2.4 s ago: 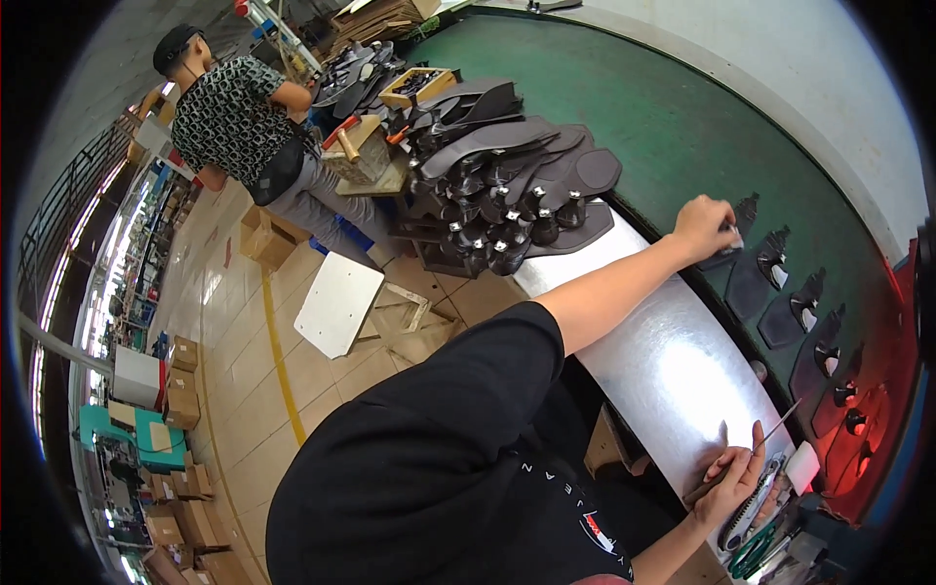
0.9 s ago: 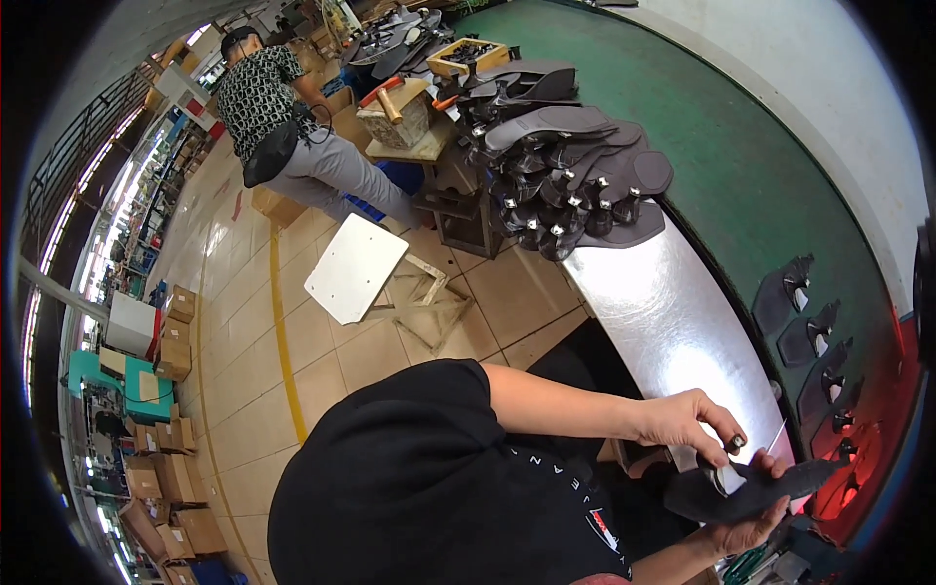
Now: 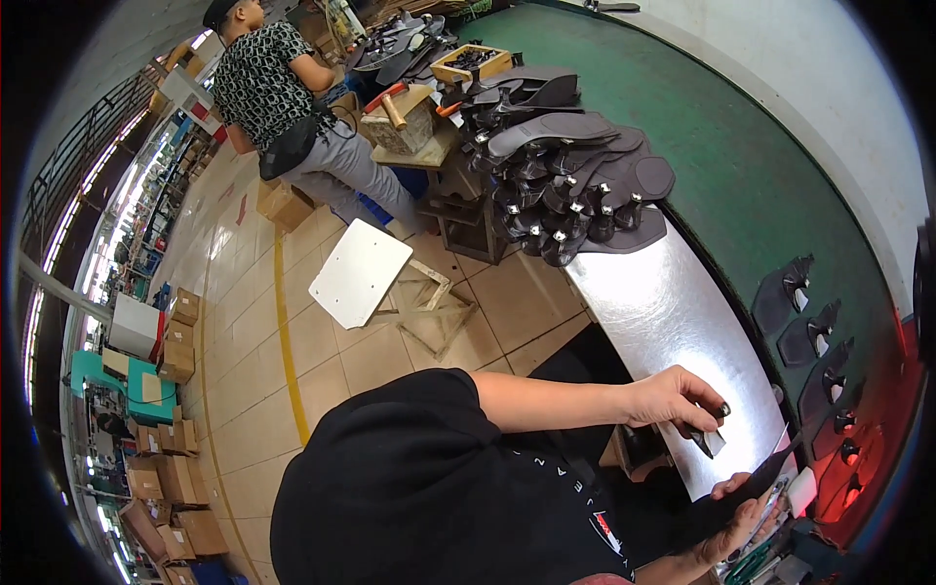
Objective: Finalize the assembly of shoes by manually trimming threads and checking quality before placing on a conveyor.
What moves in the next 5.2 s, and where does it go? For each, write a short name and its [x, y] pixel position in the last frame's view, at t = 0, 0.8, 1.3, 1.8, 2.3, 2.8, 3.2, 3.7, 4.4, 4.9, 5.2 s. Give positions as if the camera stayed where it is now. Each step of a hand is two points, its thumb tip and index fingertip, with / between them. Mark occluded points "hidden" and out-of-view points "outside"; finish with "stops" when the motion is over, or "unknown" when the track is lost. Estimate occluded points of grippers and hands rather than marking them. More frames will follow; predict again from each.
black shoe sole: [739, 494] [711, 546] [715, 495] [709, 485] [708, 485] [706, 482] [703, 492] [700, 501] [698, 498] [687, 489] [691, 482]
black shoe heel: [711, 433] [712, 399] [703, 445] [705, 443] [703, 442] [702, 442] [702, 449] [702, 458] [702, 455] [693, 449] [694, 444]
left hand: [711, 425]/[723, 416] [705, 403]/[723, 388] [698, 430]/[719, 423] [696, 437]/[720, 425] [692, 441]/[717, 429] [690, 445]/[713, 436] [679, 445]/[709, 444] [678, 445]/[712, 455] [687, 447]/[723, 444] [684, 446]/[711, 440] [687, 442]/[712, 437]
right hand: [756, 498]/[760, 467] [719, 539]/[750, 500] [698, 515]/[737, 490] [692, 500]/[728, 477] [692, 500]/[728, 475] [691, 501]/[727, 475] [694, 498]/[730, 474] [691, 497]/[729, 474] [689, 488]/[701, 479] [667, 485]/[688, 477] [670, 479]/[688, 474]

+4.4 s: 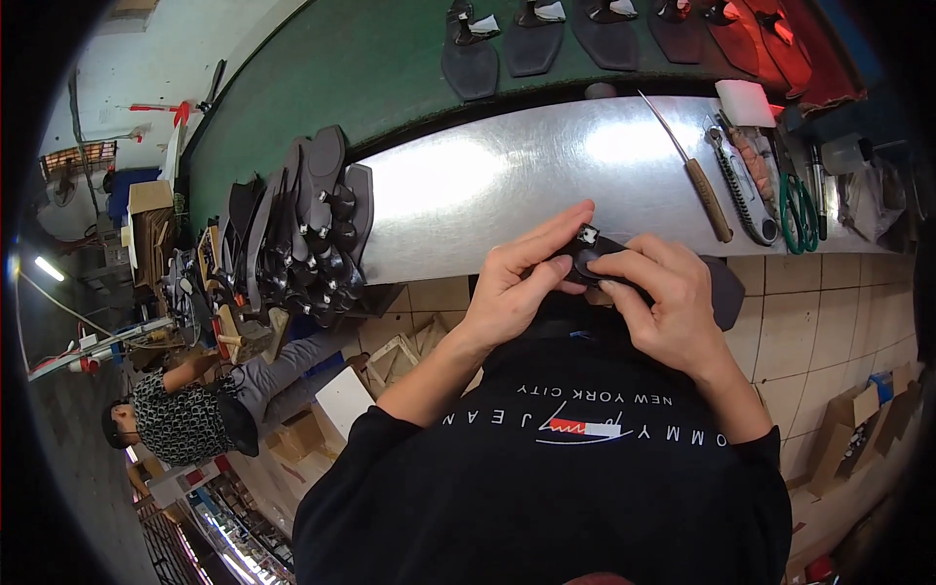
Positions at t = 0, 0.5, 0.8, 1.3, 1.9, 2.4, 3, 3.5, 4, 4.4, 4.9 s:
black shoe sole: [636, 278] [624, 280] [619, 271] [622, 279] [613, 294] [615, 290] [609, 225] [560, 153] [602, 107] [598, 119] [633, 161]
black shoe heel: [584, 252] [577, 252] [572, 248] [567, 270] [559, 284] [552, 283] [510, 234] [515, 220] [543, 218] [542, 227] [527, 221]
wooden-handled awl: [690, 167] [690, 167] [690, 167] [690, 167] [690, 167] [690, 167] [690, 167] [679, 153] [591, 237] [604, 206] [584, 232]
left hand: [565, 264]/[589, 216] [568, 261]/[585, 220] [564, 256]/[581, 218] [554, 242]/[577, 224] [553, 259]/[582, 255] [568, 266]/[573, 260] [518, 218]/[520, 206] [502, 193]/[515, 180] [527, 176]/[541, 199] [524, 183]/[539, 199] [471, 185]/[540, 197]
right hand: [615, 285]/[611, 268] [601, 301]/[603, 277] [598, 293]/[601, 275] [607, 275]/[615, 254] [593, 283]/[608, 280] [594, 279]/[606, 269] [643, 185]/[642, 161] [673, 153]/[669, 126] [584, 239]/[587, 181] [601, 213]/[582, 194] [575, 233]/[562, 202]

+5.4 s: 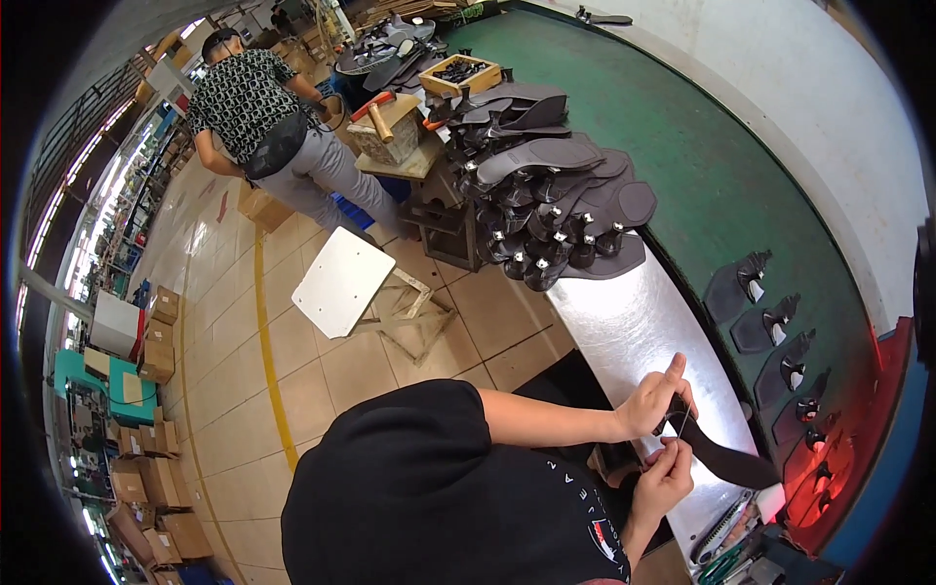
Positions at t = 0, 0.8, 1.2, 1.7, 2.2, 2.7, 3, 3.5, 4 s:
black shoe sole: [724, 458] [734, 342] [746, 360] [766, 334] [532, 111] [543, 111] [543, 111] [543, 111] hidden
black shoe heel: [673, 417] [666, 412] [672, 415] [671, 370] hidden hidden hidden hidden hidden
black shoe sole: [733, 288] [733, 288] [733, 288] [733, 288] [733, 288] [733, 288] [721, 278] [730, 273] [719, 471]
black shoe heel: [752, 284] [752, 284] [752, 284] [752, 284] [752, 284] [752, 284] [742, 257] [735, 257] [726, 446]
wooden-handled awl: [674, 445] [678, 445] [673, 444] [665, 463] [658, 481] [721, 480] [721, 480] [736, 484] hidden
left hand: [680, 357]/[685, 419] [693, 361]/[685, 395] [700, 376]/[694, 401] [679, 304]/[688, 358] [534, 129]/[524, 116] [738, 271]/[738, 241] [741, 264]/[736, 252] [729, 267]/[737, 251] [720, 445]/[729, 437]
right hand: [673, 445]/[662, 445] [679, 447]/[669, 449] [670, 442]/[661, 448] [648, 471]/[636, 477] [655, 488]/[645, 490] [713, 493]/[729, 481] [707, 497]/[727, 482] [721, 492]/[745, 478] [739, 490]/[766, 459]

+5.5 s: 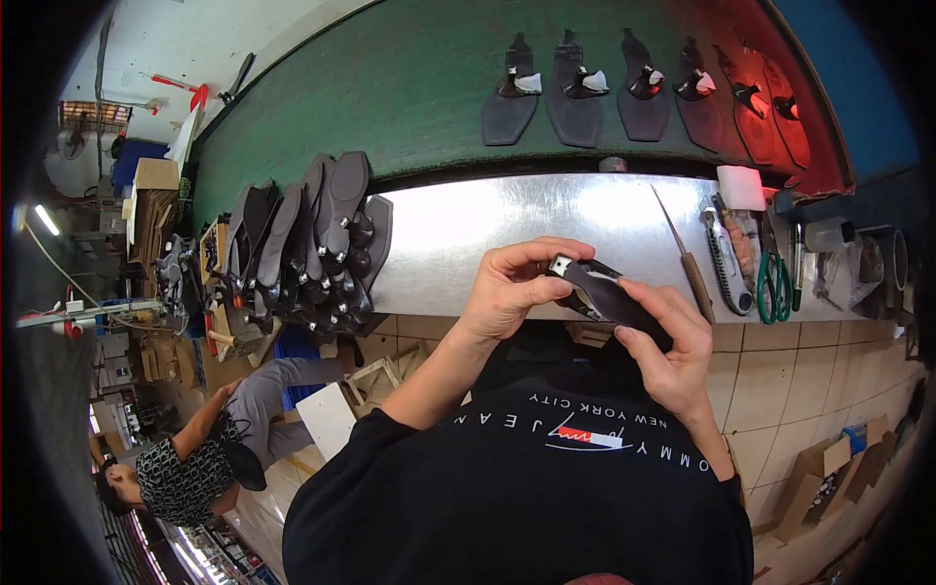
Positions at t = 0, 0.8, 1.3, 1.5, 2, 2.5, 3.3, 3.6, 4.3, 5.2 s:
black shoe sole: [622, 307] [620, 313] [628, 319] [626, 317] [631, 306] [632, 300] [626, 305] [620, 307] [613, 329] [616, 324]
black shoe heel: [576, 284] [582, 292] [591, 290] [593, 288] [595, 279] [590, 276] [590, 273] [581, 279] [571, 318] [563, 318]
left hand: [565, 291]/[574, 259] [564, 299]/[582, 263] [568, 308]/[597, 275] [568, 303]/[603, 272] [570, 291]/[600, 253] [578, 290]/[596, 245] [576, 287]/[598, 251] [573, 271]/[597, 245] [568, 290]/[588, 299] [558, 314]/[572, 302]
right hand: [627, 329]/[630, 283] [626, 329]/[625, 283] [626, 326]/[629, 287] [624, 324]/[626, 281] [622, 313]/[618, 300] [618, 313]/[612, 297] [608, 321]/[611, 305] [606, 328]/[611, 310] [604, 320]/[620, 321] [604, 319]/[608, 309]

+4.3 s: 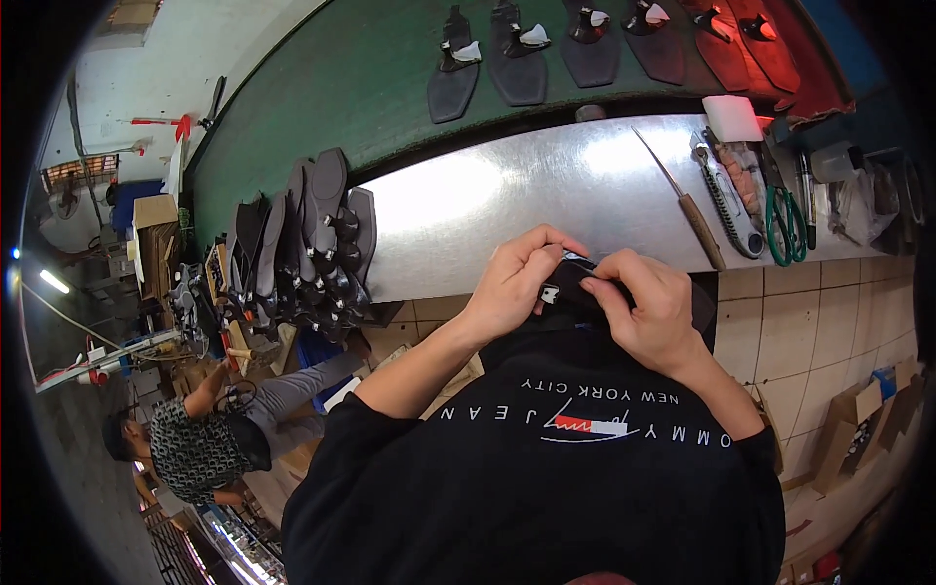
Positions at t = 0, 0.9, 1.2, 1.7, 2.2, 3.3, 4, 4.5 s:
black shoe sole: [611, 288] [612, 283] [553, 207] [619, 155] [637, 185] [589, 99] [488, 95] [230, 247]
black shoe heel: [560, 282] [549, 284] [469, 251] [536, 249] [543, 245] [519, 236] [509, 231] hidden
wooden-handled awl: [683, 199] [683, 199] [669, 181] [569, 269] [587, 257] [566, 268] [517, 322] [652, 167]
left hand: [554, 253]/[579, 259] [543, 281]/[557, 265] [465, 230]/[474, 215] [528, 206]/[551, 209] [514, 190]/[560, 210] [469, 173]/[518, 198] [465, 169]/[496, 190] [235, 262]/[220, 264]
right hand: [595, 281]/[612, 280] [595, 279]/[599, 268] [678, 192]/[674, 168] [589, 277]/[583, 218] [596, 267]/[584, 222] [569, 294]/[564, 290] [546, 311]/[548, 309] [665, 178]/[652, 154]

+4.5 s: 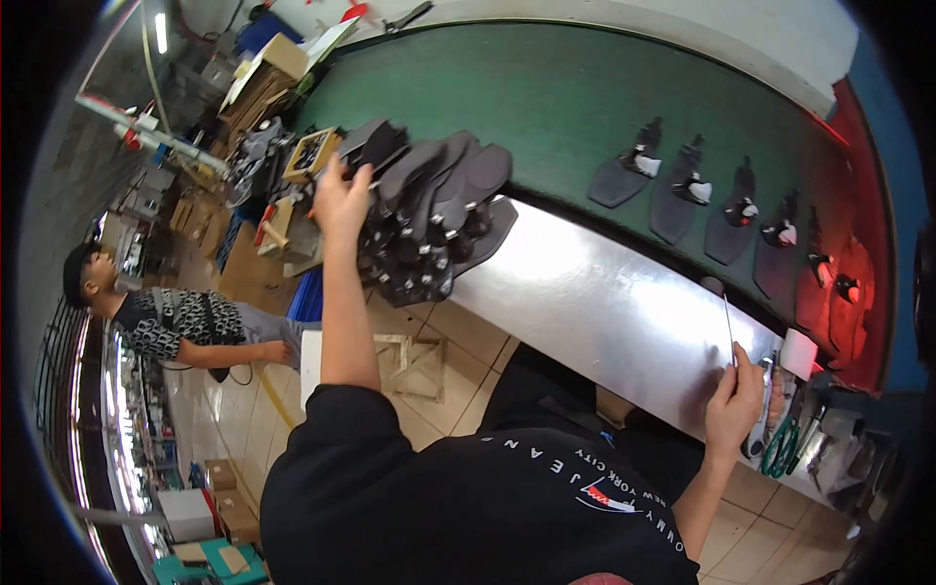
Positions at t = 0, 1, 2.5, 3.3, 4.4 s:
black shoe sole: [623, 174] [634, 156] [663, 418] stops
black shoe heel: [642, 161] [619, 149] [638, 381] [635, 393] [648, 386]
wooden-handled awl: [733, 357] [740, 361] [744, 376] stops
left hand: [363, 166]/[345, 155] [630, 170]/[628, 153] [636, 388]/[653, 361] [627, 393]/[661, 381] [640, 384]/[675, 370]
right hand: [735, 370]/[738, 348] [731, 382]/[747, 359] [662, 439]/[689, 405] [663, 436]/[687, 403] [659, 421]/[665, 412]

